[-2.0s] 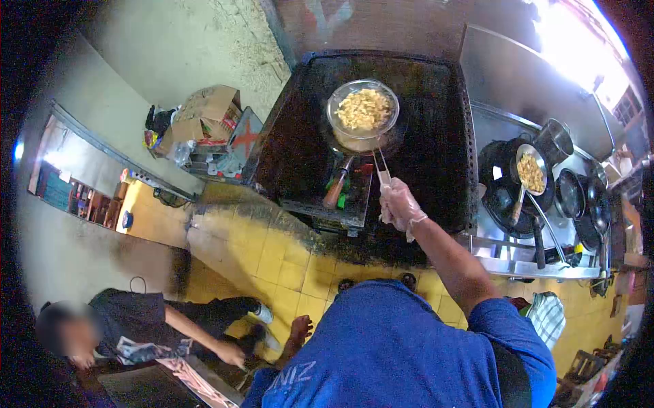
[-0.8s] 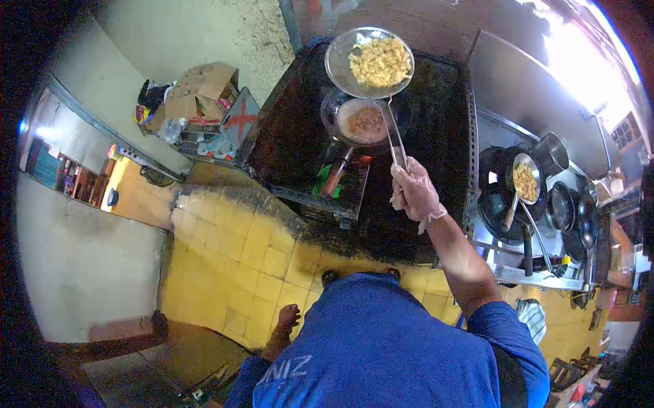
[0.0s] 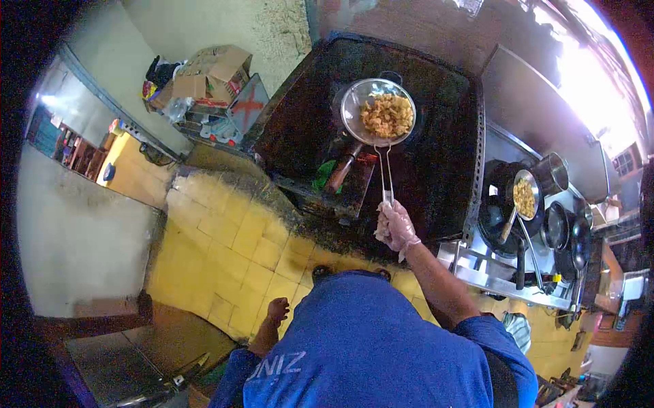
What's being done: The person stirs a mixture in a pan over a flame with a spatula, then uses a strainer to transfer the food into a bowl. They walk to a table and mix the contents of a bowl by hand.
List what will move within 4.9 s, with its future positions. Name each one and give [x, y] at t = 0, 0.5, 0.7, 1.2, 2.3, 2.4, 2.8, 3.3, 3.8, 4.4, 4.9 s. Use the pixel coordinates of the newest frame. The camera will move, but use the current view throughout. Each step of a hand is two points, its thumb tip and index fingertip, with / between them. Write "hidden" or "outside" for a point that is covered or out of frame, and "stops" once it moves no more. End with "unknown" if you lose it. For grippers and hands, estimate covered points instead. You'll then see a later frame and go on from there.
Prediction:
wire mesh strainer with metal handle: [378, 113] [378, 119] [377, 114] [375, 118] [402, 115] [406, 121] [404, 122] [430, 109] [416, 117] [427, 119] [534, 131]
left hand: [287, 295]/[288, 298] [320, 195]/[325, 192] [334, 176]/[340, 177] [346, 181]/[351, 184] [351, 186]/[357, 188] [353, 186]/[359, 189] [355, 189]/[359, 192] [355, 200]/[358, 200] [342, 235]/[346, 233] [319, 277]/[316, 277] [327, 272]/[322, 274]
right hand: [384, 200]/[384, 206] [393, 202]/[391, 208] [394, 203]/[392, 208] [397, 199]/[395, 204] [405, 197]/[407, 199] [405, 199]/[408, 204] [412, 197]/[415, 202] [443, 181]/[448, 188] [427, 186]/[434, 191] [429, 190]/[431, 194] [532, 214]/[530, 216]

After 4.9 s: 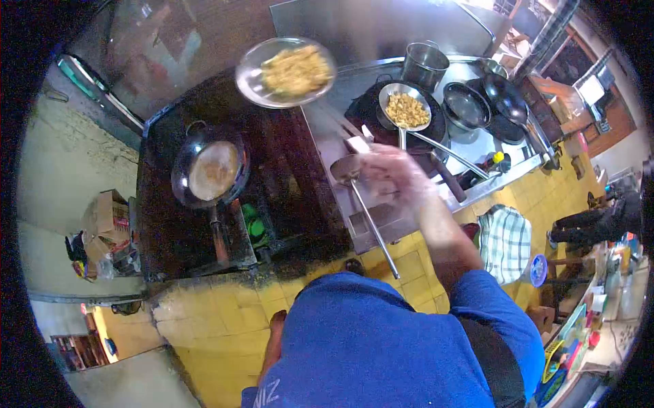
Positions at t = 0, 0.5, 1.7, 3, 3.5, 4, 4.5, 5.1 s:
wire mesh strainer with metal handle: [286, 73] [428, 95] [422, 89] [436, 84] [400, 96] [397, 100] [404, 103] [404, 103]
left hand: [288, 310]/[287, 313] [290, 321]/[287, 322] [287, 322]/[284, 323] [282, 289]/[281, 284] [450, 356]/[422, 311] [350, 296]/[353, 269] [284, 298]/[286, 296] [389, 276]/[394, 271]
right hand: [366, 153]/[365, 157] [432, 163]/[435, 167] [435, 157]/[439, 158] [434, 154]/[434, 155] [401, 150]/[402, 155] [402, 158]/[397, 164] [440, 226]/[437, 232] [374, 390]/[373, 392]

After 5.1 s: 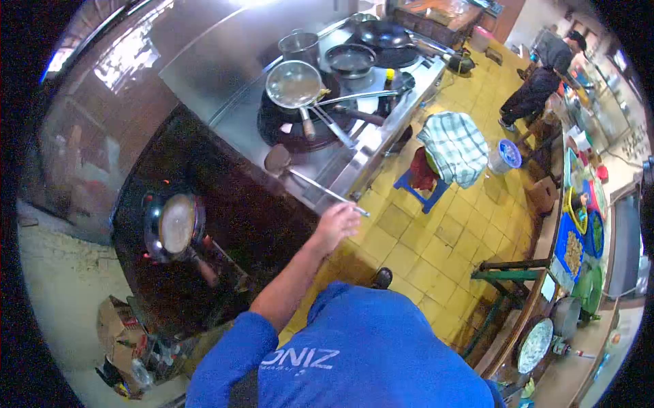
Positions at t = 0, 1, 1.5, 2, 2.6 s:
wire mesh strainer with metal handle: [294, 85] [286, 59] [278, 63] [383, 30] [559, 276]
left hand: [349, 207]/[353, 203] [319, 89]/[324, 89] [313, 99]/[320, 98] [432, 106]/[430, 106] [556, 290]/[555, 292]
right hand: [431, 336]/[432, 340] [469, 292]/[466, 296] [465, 270]/[465, 275] [468, 310]/[465, 315] [535, 342]/[545, 339]

